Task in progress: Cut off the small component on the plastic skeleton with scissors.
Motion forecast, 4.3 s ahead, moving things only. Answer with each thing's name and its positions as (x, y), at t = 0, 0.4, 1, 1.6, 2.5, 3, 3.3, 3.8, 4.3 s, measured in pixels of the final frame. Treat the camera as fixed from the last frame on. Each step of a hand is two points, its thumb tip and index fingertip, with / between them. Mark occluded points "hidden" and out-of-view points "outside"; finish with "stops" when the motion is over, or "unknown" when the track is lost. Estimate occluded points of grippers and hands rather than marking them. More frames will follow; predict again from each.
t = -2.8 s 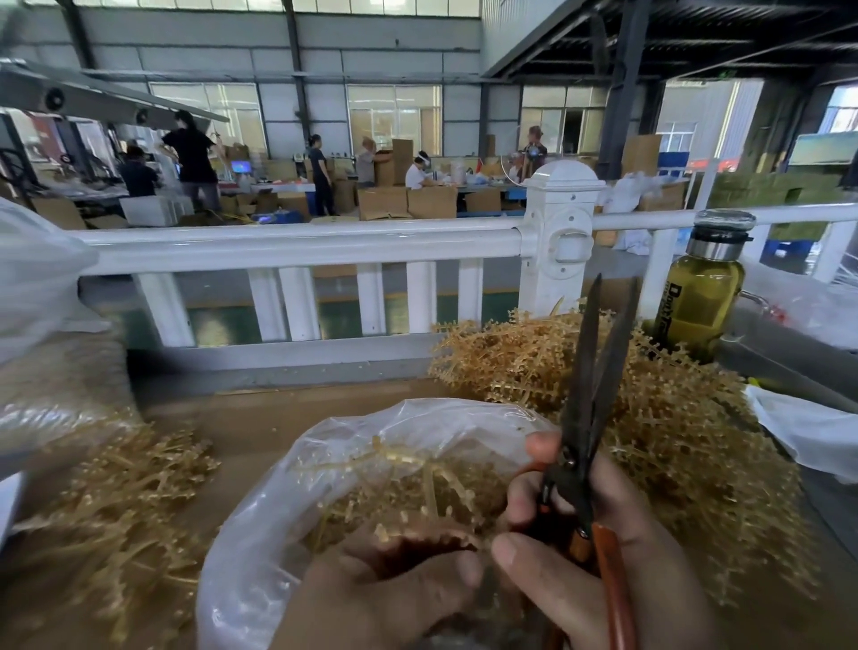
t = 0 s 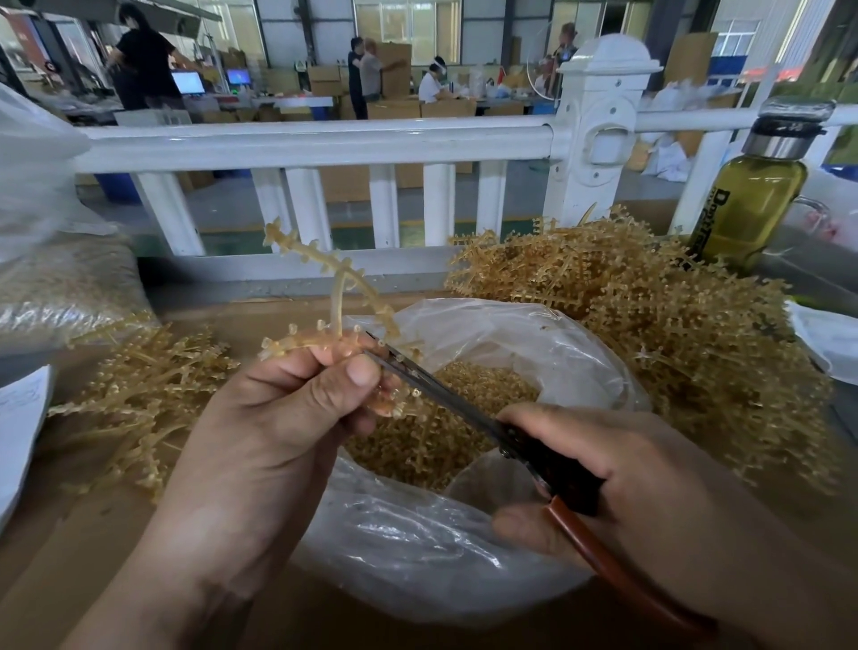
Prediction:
amber branched plastic skeleton: (351, 328) (364, 329) (368, 335) (365, 333) (361, 336) (360, 337) (364, 337) (368, 342) (375, 345)
left hand: (382, 373)/(389, 369) (399, 378)/(411, 380) (402, 392)/(415, 382) (394, 386)/(398, 379) (384, 372)/(392, 373) (384, 374)/(393, 377) (390, 373)/(395, 380) (389, 377)/(394, 386) (387, 392)/(394, 390)

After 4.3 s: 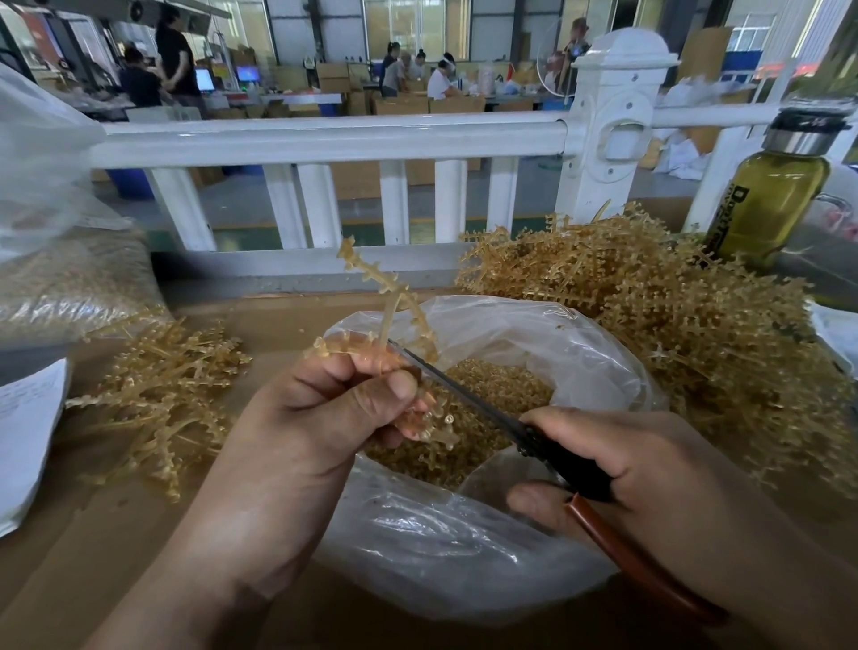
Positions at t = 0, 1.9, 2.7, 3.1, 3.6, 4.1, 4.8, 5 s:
amber branched plastic skeleton: (394, 340) hidden (426, 369) (433, 372) (433, 373) (431, 374) (433, 385) (431, 384)

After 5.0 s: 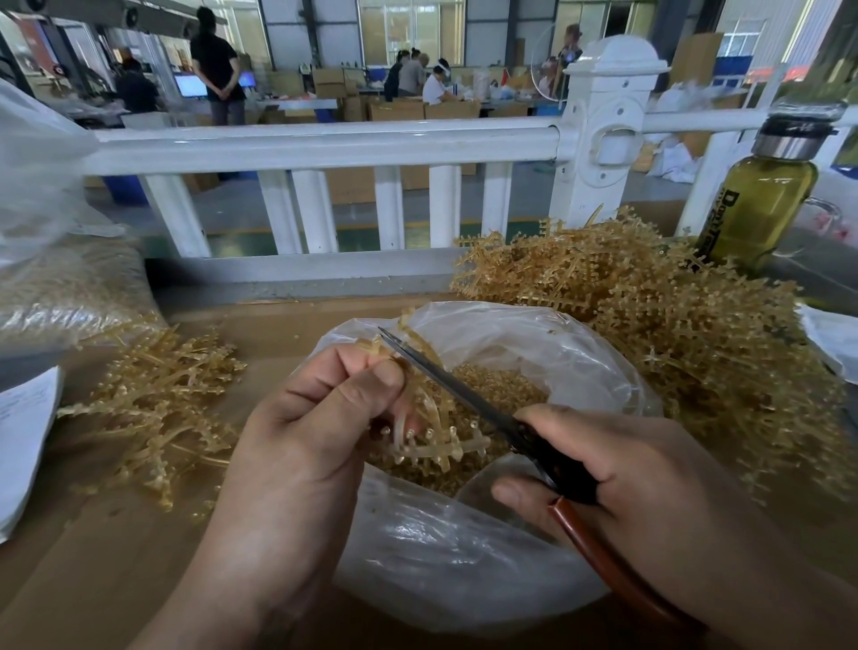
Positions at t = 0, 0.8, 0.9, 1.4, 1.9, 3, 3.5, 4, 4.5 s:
red-handled scissors: (542, 452) (538, 453) (536, 455) (538, 454) (539, 454) (557, 417) (627, 384) (605, 406) (623, 383)
amber branched plastic skeleton: (422, 391) (413, 389) (408, 390) (419, 394) (422, 396) (454, 411) (497, 391) (467, 383) (366, 331)
left hand: (397, 377)/(395, 411) (389, 359)/(387, 389) (375, 361)/(383, 390) (394, 369)/(398, 398) (397, 373)/(404, 391) (432, 389)/(434, 409) (468, 410)/(456, 361) (488, 417)/(482, 436) (346, 349)/(341, 365)
right hand: (498, 487)/(511, 453) (491, 492)/(510, 466) (494, 499)/(508, 461) (490, 497)/(504, 450) (490, 489)/(506, 449) (516, 444)/(499, 396) (559, 407)/(573, 353) (519, 435)/(545, 364) (577, 399)/(565, 346)

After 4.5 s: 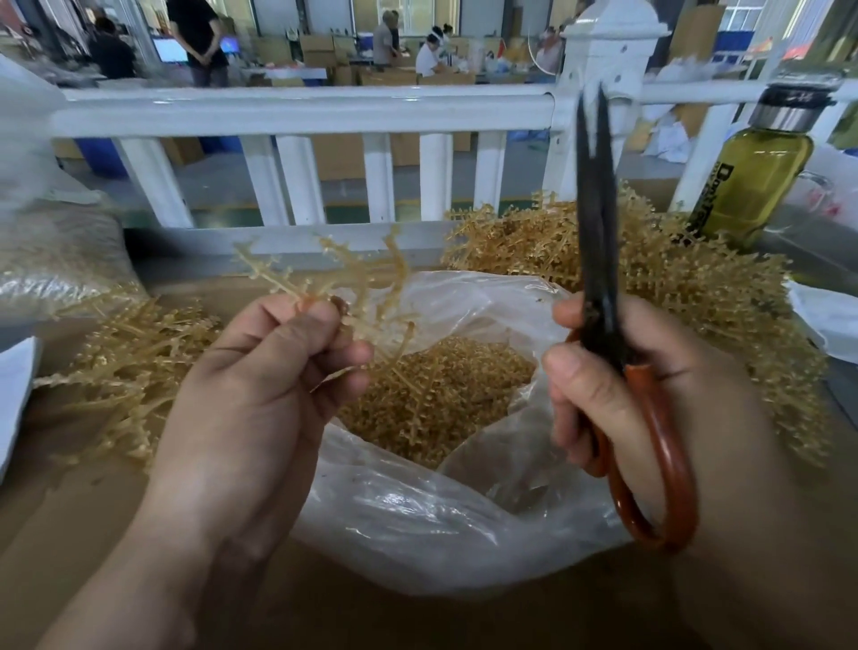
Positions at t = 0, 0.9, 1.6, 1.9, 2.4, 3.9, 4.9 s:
red-handled scissors: (605, 346) (521, 410) (519, 412) (518, 410) (513, 424) (507, 422) (533, 421)
amber branched plastic skeleton: (346, 295) (338, 279) (342, 300) (343, 298) (301, 281) (323, 288) (311, 288)
left hand: (325, 314)/(320, 329) (347, 315)/(328, 338) (310, 326)/(329, 342) (334, 327)/(326, 346) (295, 302)/(301, 318) (330, 310)/(347, 314) (323, 313)/(324, 319)
right hand: (557, 361)/(549, 310) (479, 469)/(475, 378) (472, 473)/(466, 383) (471, 472)/(466, 382) (465, 487)/(464, 393) (471, 484)/(475, 417) (490, 474)/(484, 421)

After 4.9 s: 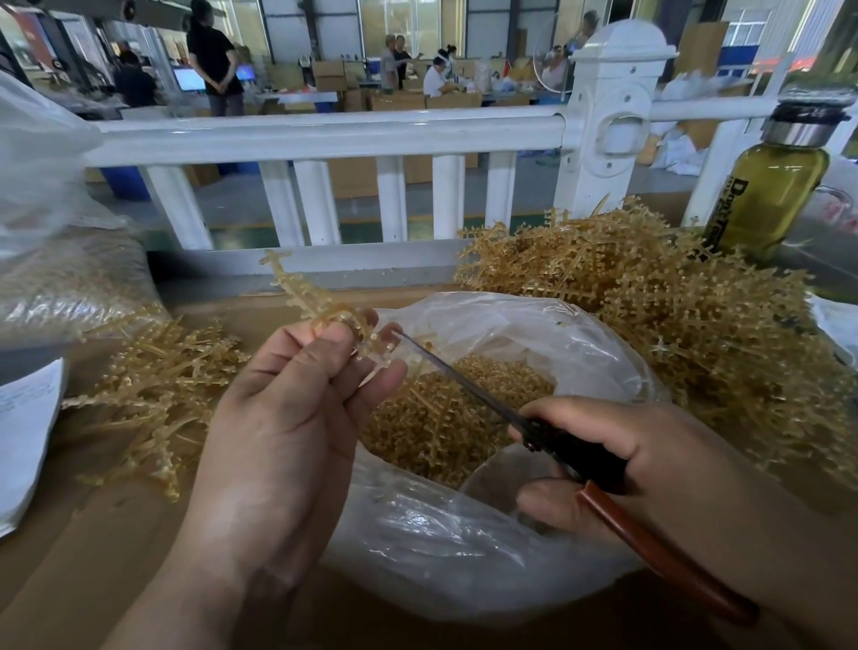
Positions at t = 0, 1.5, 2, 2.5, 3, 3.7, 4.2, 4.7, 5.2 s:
red-handled scissors: (560, 445) (549, 444) (550, 447) (555, 447) (555, 447) (554, 446) (551, 447) (546, 447) (544, 452)
amber branched plastic skeleton: (337, 312) (359, 310) (362, 310) (363, 310) (364, 310) (365, 312) stops
left hand: (348, 336)/(349, 342) (369, 334)/(387, 336) (361, 338)/(376, 338) (368, 342)/(380, 338) (368, 340)/(385, 339) (370, 345)/(377, 341) (369, 344)/(364, 350) (375, 346)/(371, 354) (381, 349)/(378, 359)
right hand: (520, 501)/(509, 444) (505, 499)/(507, 436) (504, 504)/(509, 445) (512, 497)/(516, 450) (515, 488)/(536, 469) (514, 480)/(543, 465) (515, 483)/(543, 470) (506, 481)/(516, 456) (509, 475)/(540, 478)

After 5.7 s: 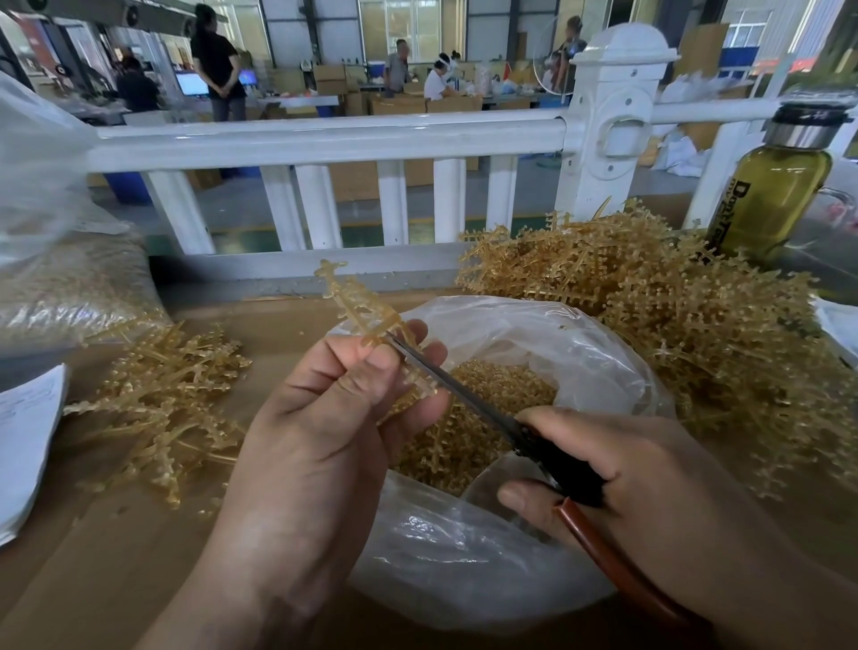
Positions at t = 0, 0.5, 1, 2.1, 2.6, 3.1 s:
amber branched plastic skeleton: (378, 323) (378, 319) (382, 319) (387, 320) (382, 318) (418, 338)
left hand: (391, 359)/(383, 372) (392, 358)/(386, 368) (393, 360)/(386, 378) (422, 372)/(391, 380) (404, 365)/(383, 379) (415, 375)/(392, 366)
right hand: (505, 491)/(525, 464) (508, 484)/(521, 453) (508, 486)/(513, 441) (509, 480)/(519, 446) (512, 472)/(528, 458) (508, 482)/(515, 452)

